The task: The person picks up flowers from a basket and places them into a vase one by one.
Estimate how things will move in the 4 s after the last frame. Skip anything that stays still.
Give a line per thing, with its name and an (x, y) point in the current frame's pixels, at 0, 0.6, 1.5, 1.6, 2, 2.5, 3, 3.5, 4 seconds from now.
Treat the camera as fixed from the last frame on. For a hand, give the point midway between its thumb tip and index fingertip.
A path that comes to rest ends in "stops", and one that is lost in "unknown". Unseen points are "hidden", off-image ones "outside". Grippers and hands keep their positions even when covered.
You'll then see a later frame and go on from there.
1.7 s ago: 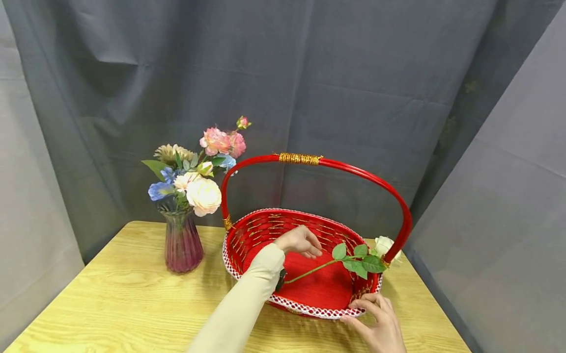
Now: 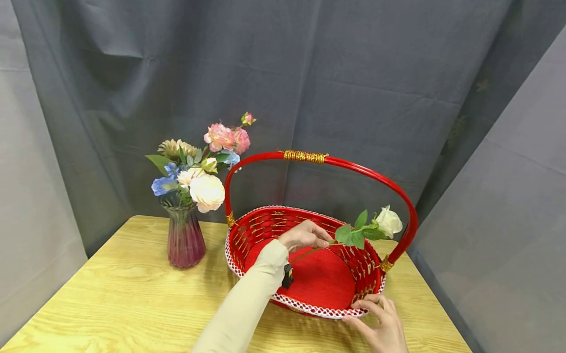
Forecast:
white rose with long leafy stem: (347, 236) (341, 218) (310, 223) (308, 223) (297, 227) (277, 213) (259, 198) (237, 168) (216, 130)
left hand: (337, 242) (331, 222) (298, 228) (296, 229) (285, 232) (267, 223) (253, 212) (233, 188) (215, 156)

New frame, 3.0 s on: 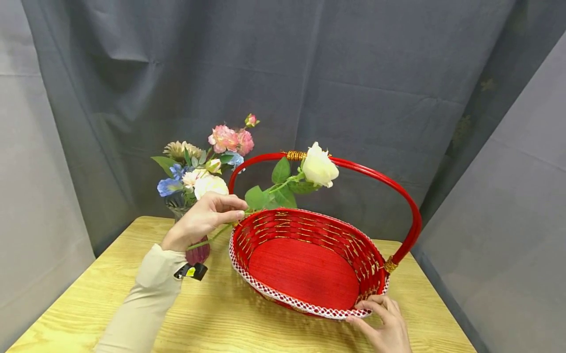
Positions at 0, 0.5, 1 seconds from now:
white rose with long leafy stem: (263, 198) (241, 168) (219, 131)
left hand: (256, 212) (237, 188) (219, 156)

